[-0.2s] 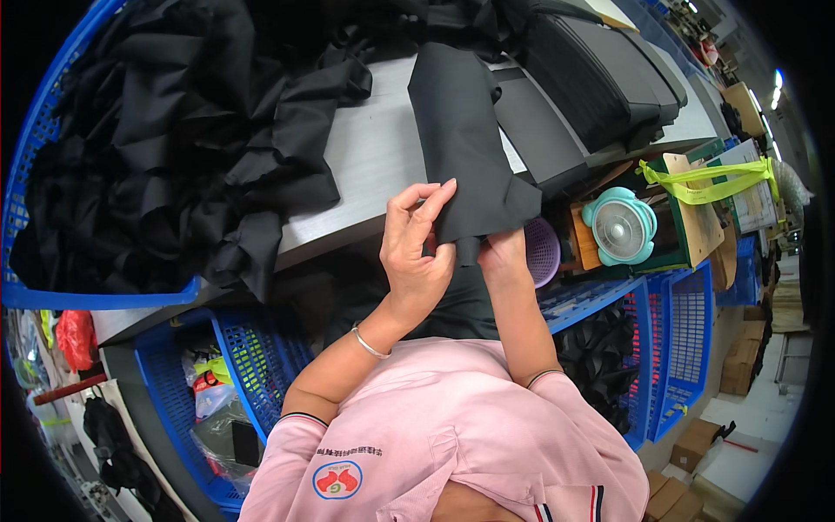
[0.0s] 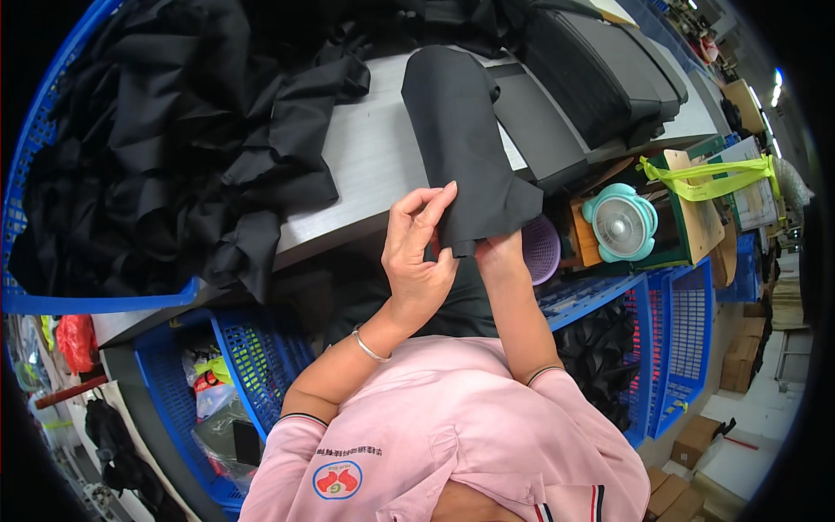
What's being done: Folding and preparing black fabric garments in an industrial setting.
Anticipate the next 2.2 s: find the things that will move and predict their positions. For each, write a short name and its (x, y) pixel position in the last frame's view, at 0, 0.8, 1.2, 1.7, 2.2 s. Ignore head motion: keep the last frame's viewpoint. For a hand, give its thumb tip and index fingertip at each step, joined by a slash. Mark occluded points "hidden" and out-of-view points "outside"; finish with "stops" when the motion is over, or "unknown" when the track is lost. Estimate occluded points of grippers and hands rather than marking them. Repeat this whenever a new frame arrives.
black sewn fabric piece: (461, 146) (449, 142) (437, 131) (441, 119) (455, 126)
left hand: (442, 239)/(455, 190) (443, 242)/(438, 189) (379, 215)/(382, 198) (427, 223)/(437, 216) (439, 236)/(449, 248)
right hand: (488, 179)/(469, 166) (471, 162)/(453, 157) (443, 190)/(436, 175) (411, 221)/(413, 197) (408, 220)/(413, 202)

